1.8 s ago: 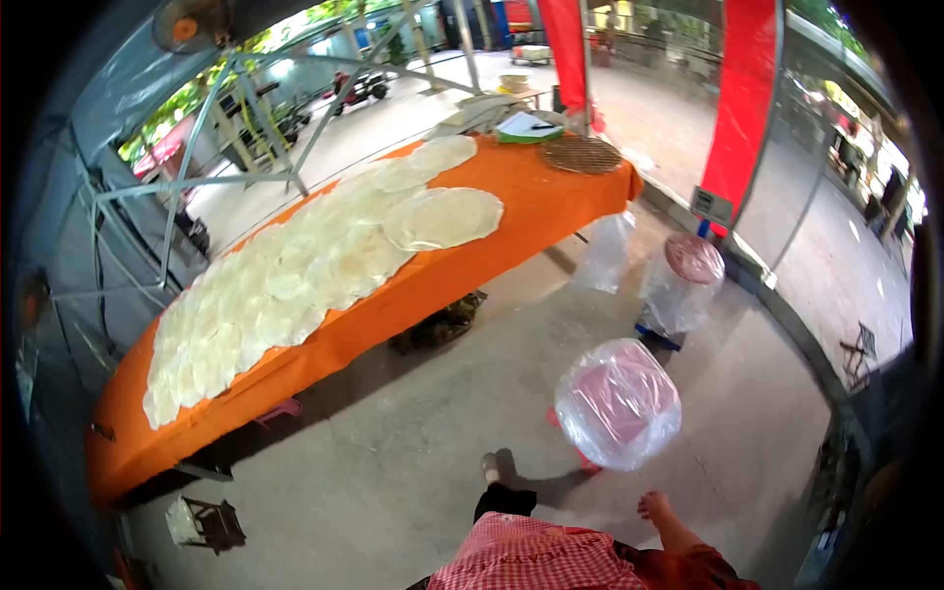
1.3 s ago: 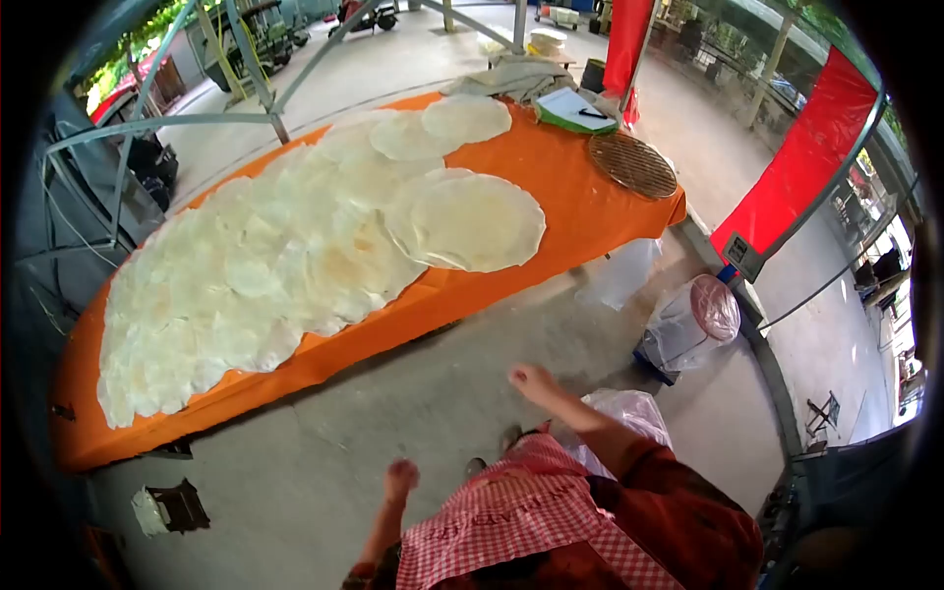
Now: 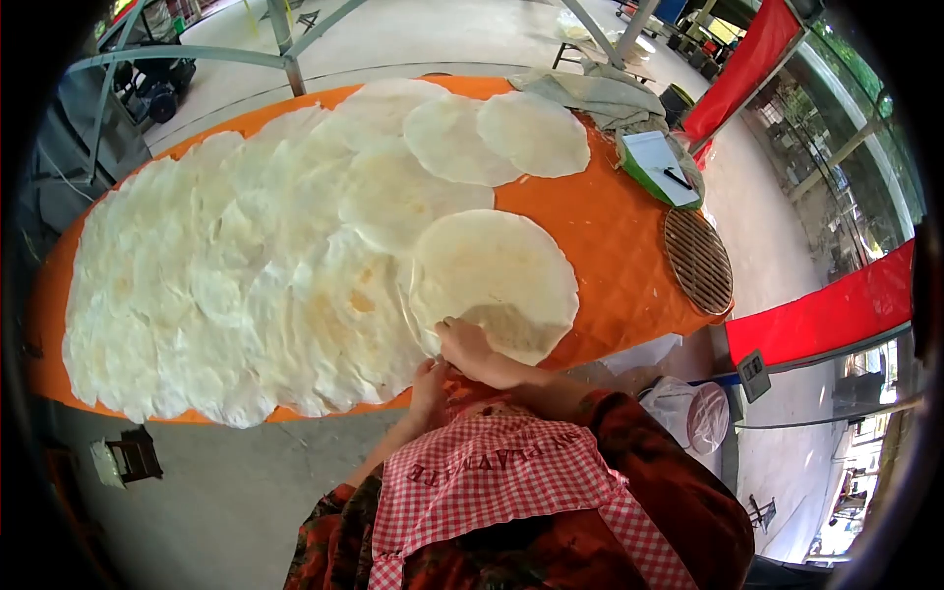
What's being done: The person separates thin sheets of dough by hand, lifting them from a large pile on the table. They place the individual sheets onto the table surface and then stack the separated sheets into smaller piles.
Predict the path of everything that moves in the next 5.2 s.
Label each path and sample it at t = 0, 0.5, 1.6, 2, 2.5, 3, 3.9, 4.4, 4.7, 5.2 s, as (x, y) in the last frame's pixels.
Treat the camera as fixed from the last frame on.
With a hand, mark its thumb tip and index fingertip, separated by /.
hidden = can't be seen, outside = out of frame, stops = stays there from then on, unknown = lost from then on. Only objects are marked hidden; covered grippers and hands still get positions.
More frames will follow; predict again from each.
stack of round dough sheets: (494, 283) (488, 283) (553, 67) (533, 136) (534, 135) (498, 76) (469, 140) (470, 142) (471, 141) (428, 106)
left hand: (449, 363)/(448, 356) (438, 356)/(440, 349) (515, 274)/(514, 263) stops
right hand: (448, 337)/(445, 330) (433, 335)/(434, 331) (585, 87)/(581, 83) (550, 171)/(547, 162) (561, 165)/(551, 155) (533, 90)/(529, 89) (489, 170)/(486, 166) (489, 184)/(483, 162) (485, 180)/(473, 163) (482, 108)/(476, 108)

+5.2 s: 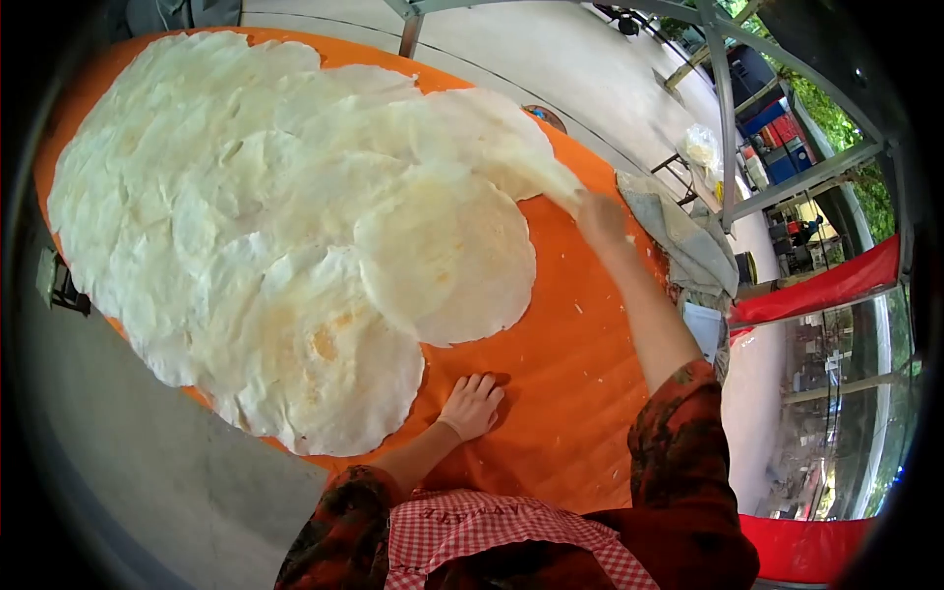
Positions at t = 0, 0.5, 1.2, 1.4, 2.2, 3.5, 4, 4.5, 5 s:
stack of round dough sheets: (524, 159) (450, 246) (437, 245) (438, 215) (294, 351) (351, 134) (349, 223) (352, 223) (452, 102)
dough sheet with orange spot: (333, 354) (333, 354) (333, 354) (333, 354) (248, 354) hidden hidden hidden hidden
left hand: (492, 406)/(498, 392) (386, 332)/(378, 313) (379, 329)/(377, 309) (309, 391)/(291, 368) (250, 409)/(247, 401) (268, 311)/(274, 299) (281, 291)/(281, 293) (284, 277)/(294, 277) (365, 307)/(366, 293)
right hand: (581, 211)/(574, 205) (437, 315)/(436, 308) (434, 303)/(436, 284) (470, 249)/(467, 247) (297, 427)/(293, 419) (361, 222)/(360, 216) (340, 279)/(337, 276) (320, 304)/(321, 279) (504, 70)/(513, 62)

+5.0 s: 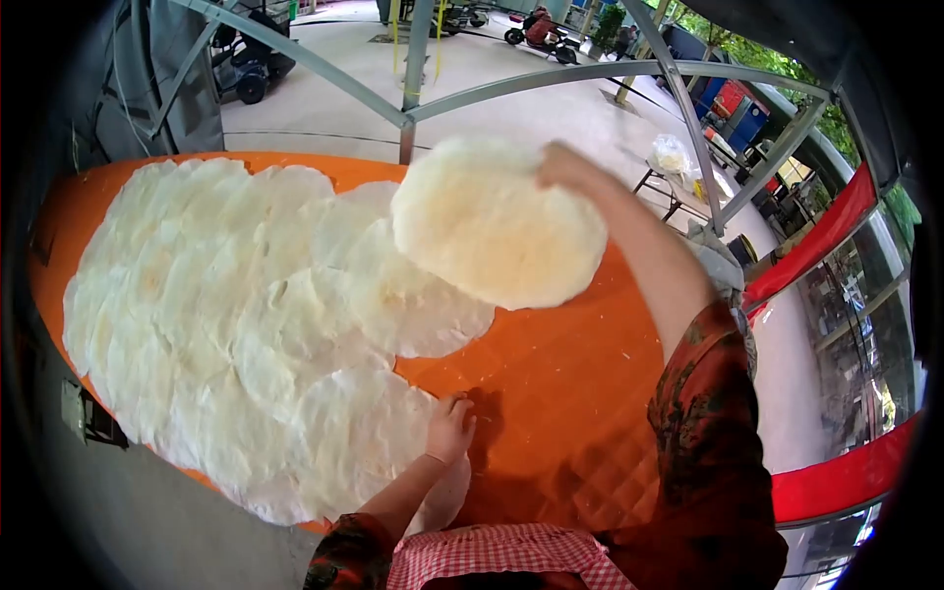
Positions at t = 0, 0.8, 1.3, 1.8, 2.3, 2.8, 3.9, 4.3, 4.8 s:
stack of round dough sheets: (499, 224) (508, 226) (508, 230) (474, 173) (422, 265) (415, 276) (453, 345) (389, 429) (363, 472)
thin round dough sheet: (376, 450) (376, 450) (376, 450) (376, 450) (376, 450) (376, 450) (376, 450) (376, 450) (370, 500)
left hand: (470, 414)/(467, 403) (479, 401)/(478, 386) (477, 401)/(477, 387) (475, 403)/(475, 387) (474, 405)/(475, 388) (475, 407)/(473, 391) (385, 535)/(381, 526) (346, 540)/(341, 537) (349, 539)/(354, 541)
right hand: (537, 188)/(538, 175) (509, 271)/(506, 263) (499, 287)/(499, 262) (526, 198)/(517, 193) (432, 316)/(430, 315) (418, 349)/(412, 322) (483, 391)/(475, 387) (414, 487)/(414, 484) (368, 522)/(370, 519)

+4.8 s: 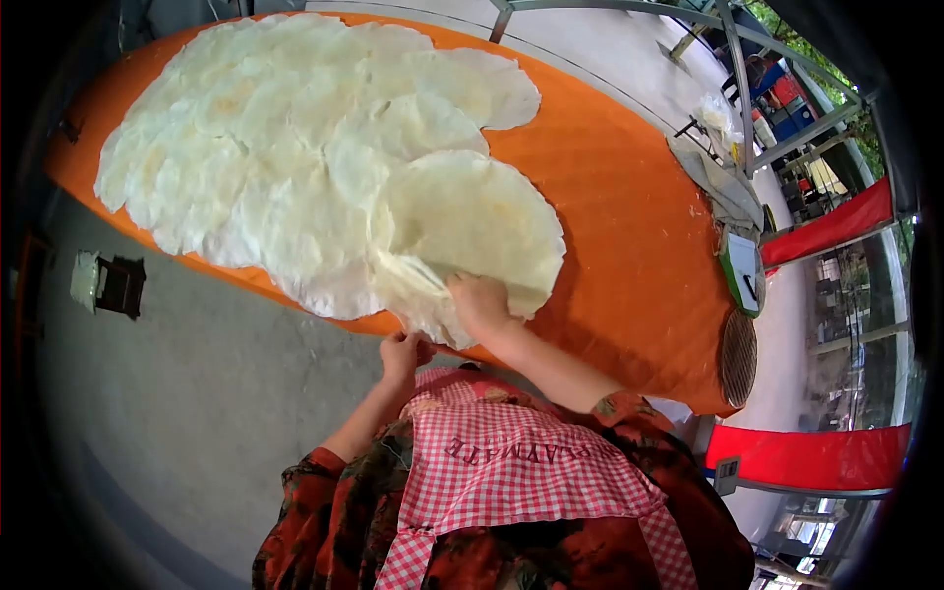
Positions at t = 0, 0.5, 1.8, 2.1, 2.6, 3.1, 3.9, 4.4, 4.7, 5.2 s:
stack of round dough sheets: (469, 236) (459, 243) (554, 192) (562, 262) (567, 264) (562, 262) (577, 277) (580, 288) (574, 288) (591, 291)
left hand: (418, 333)/(423, 337) (422, 327)/(428, 326) (461, 287)/(473, 279) (502, 278)/(503, 277) (502, 282)/(494, 281) (524, 277)/(515, 271) (527, 290)/(516, 284) (530, 283)/(524, 280) (520, 283)/(500, 270) (541, 308)/(536, 297)
right hand: (459, 294)/(459, 293) (440, 315)/(440, 306) (638, 207)/(630, 186) (615, 295)/(609, 285) (634, 263)/(622, 264) (611, 256)/(613, 263) (644, 296)/(633, 303) (642, 322)/(628, 320) (625, 319)/(627, 327) (648, 317)/(648, 308)

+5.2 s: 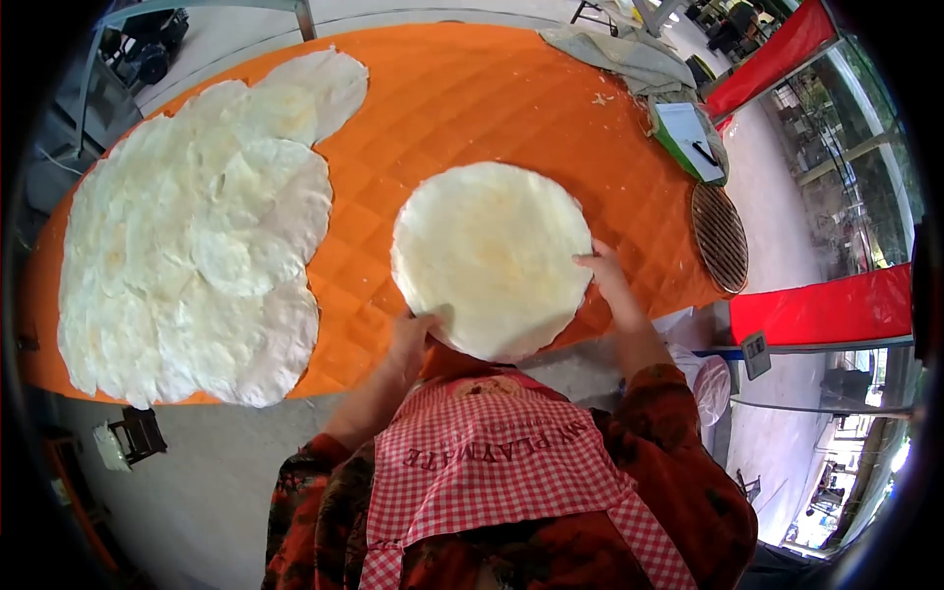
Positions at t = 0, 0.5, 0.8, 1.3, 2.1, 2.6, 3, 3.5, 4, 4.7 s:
stack of round dough sheets: (491, 261) (501, 262) (519, 256) (515, 243) (506, 239) stops
left hand: (434, 312)/(431, 296) (453, 297)/(446, 290) (462, 299)/(460, 294) (449, 270)/(461, 272) (448, 256)/(462, 259) (446, 258)/(462, 256) (447, 258)/(461, 260) (439, 262)/(433, 257) (450, 270)/(435, 259) (470, 251)/(471, 253)
right hand: (575, 257)/(574, 243) (584, 256)/(584, 246) (598, 228)/(597, 215) (519, 253)/(527, 214) (453, 274)/(480, 234) (464, 267)/(477, 233) (463, 263)/(477, 234) (476, 260)/(476, 242) (485, 255)/(481, 240) (481, 266)/(483, 240)

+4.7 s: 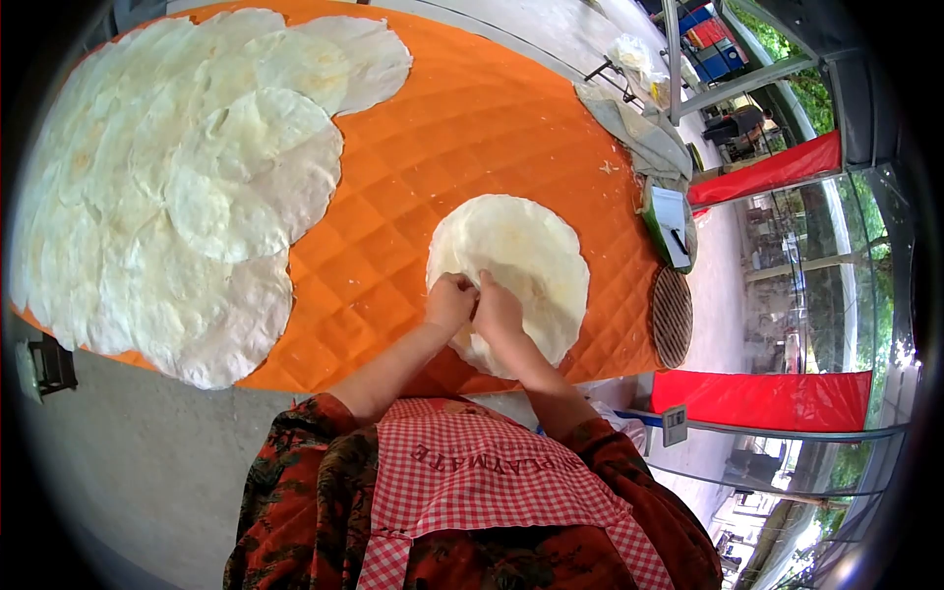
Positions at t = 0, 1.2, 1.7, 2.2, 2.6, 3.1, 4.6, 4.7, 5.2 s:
stack of round dough sheets: (509, 282) (524, 286) (554, 277) (519, 290) (515, 289) (523, 288) (561, 283) (573, 273) (638, 224)
left hand: (472, 285)/(470, 286) (488, 277)/(484, 266) (474, 271)/(478, 256) (445, 282)/(442, 274) (436, 279)/(431, 271) (438, 279)/(433, 271) (459, 252)/(467, 244) (459, 235)/(466, 232) (538, 126)/(541, 126)
right hand: (478, 302)/(484, 276) (591, 345)/(570, 329) (600, 330)/(590, 321) (555, 335)/(561, 337) (553, 335)/(559, 337) (570, 331)/(566, 324) (628, 302)/(628, 282) (642, 294)/(642, 276) (706, 259)/(708, 237)

